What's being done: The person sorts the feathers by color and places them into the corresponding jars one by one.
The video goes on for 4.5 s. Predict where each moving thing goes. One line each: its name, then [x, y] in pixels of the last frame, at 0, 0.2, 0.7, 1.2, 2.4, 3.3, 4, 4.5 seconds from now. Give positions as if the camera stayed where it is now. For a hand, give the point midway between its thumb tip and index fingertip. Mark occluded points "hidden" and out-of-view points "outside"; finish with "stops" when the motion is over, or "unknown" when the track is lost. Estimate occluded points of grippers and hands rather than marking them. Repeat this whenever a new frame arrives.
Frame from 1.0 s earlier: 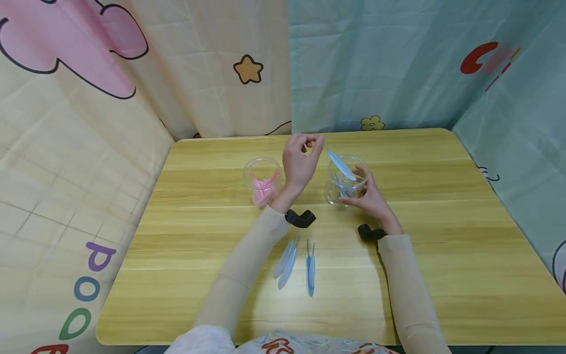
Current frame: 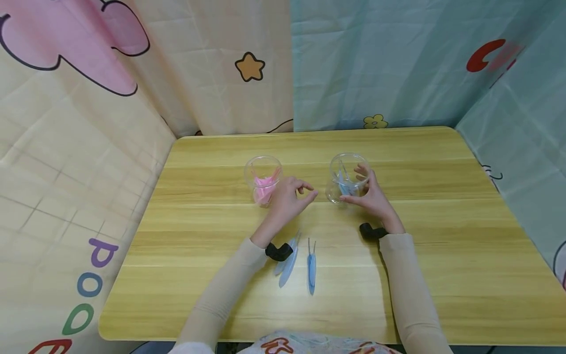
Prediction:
light blue feather: [282, 263] [282, 263] [287, 257] [287, 257] [310, 221] [342, 160] hidden hidden
left hand: [315, 192] [310, 209] [298, 234] [299, 236] [311, 195] [328, 137] [318, 186] [301, 236]

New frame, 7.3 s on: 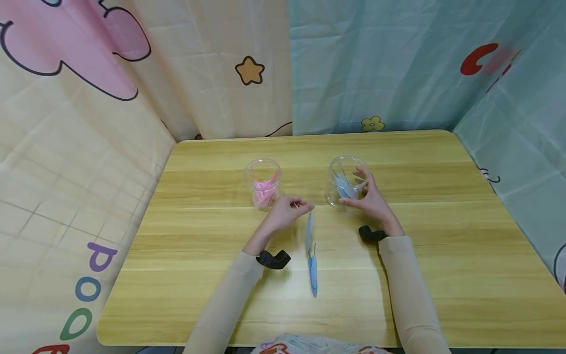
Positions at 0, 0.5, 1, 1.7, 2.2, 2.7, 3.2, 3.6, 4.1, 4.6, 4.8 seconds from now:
light blue feather: [310, 230] [341, 164] [343, 180] hidden hidden hidden hidden hidden hidden hidden hidden
darker blue feather: [313, 273] [313, 273] [313, 273] [313, 273] [313, 273] [313, 273] [324, 264] [316, 274] [323, 270] [332, 245] [339, 217]
pale blue feather: [316, 270] [316, 270] [316, 270] [316, 270] [316, 270] [316, 270] [327, 262] stops
left hand: [311, 209] [327, 148] [331, 162] [311, 230] [306, 243] [307, 244] [305, 244] [305, 244] [304, 246] [306, 228] [307, 204]

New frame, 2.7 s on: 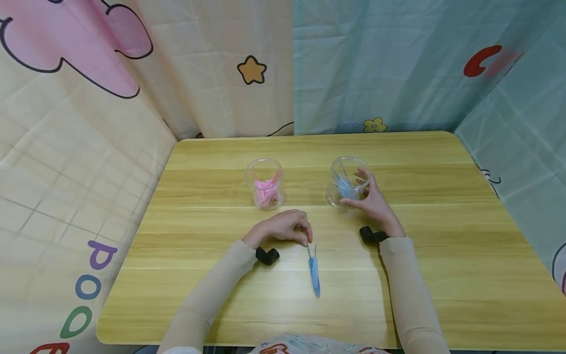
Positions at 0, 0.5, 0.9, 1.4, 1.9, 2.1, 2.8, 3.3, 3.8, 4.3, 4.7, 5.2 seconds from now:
darker blue feather: [314, 273] [325, 265] [317, 275] [324, 271] [334, 246] [340, 218] [343, 180] [349, 183] stops
pale blue feather: [317, 269] [328, 263] [329, 262] [329, 262] [329, 262] [329, 262] [329, 262] [329, 262] [329, 262] [330, 262] [330, 261] [339, 220]
left hand: [307, 245] [306, 245] [306, 245] [305, 246] [307, 229] [309, 205] [323, 162] [324, 203] [320, 250] [315, 251] [314, 250] [316, 223]

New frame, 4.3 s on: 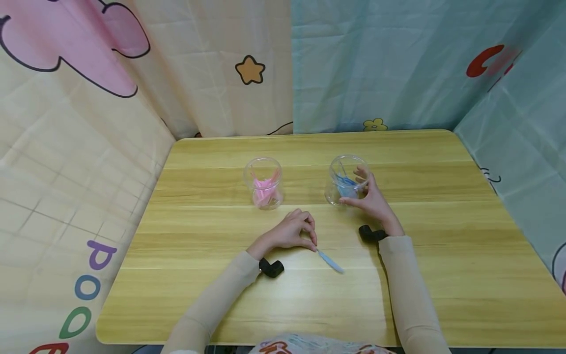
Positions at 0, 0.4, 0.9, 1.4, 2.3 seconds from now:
pale blue feather: [329, 261] [329, 260] [338, 219] [347, 176] [349, 181]
left hand: [314, 250] [313, 249] [315, 222] [321, 165] [318, 181]

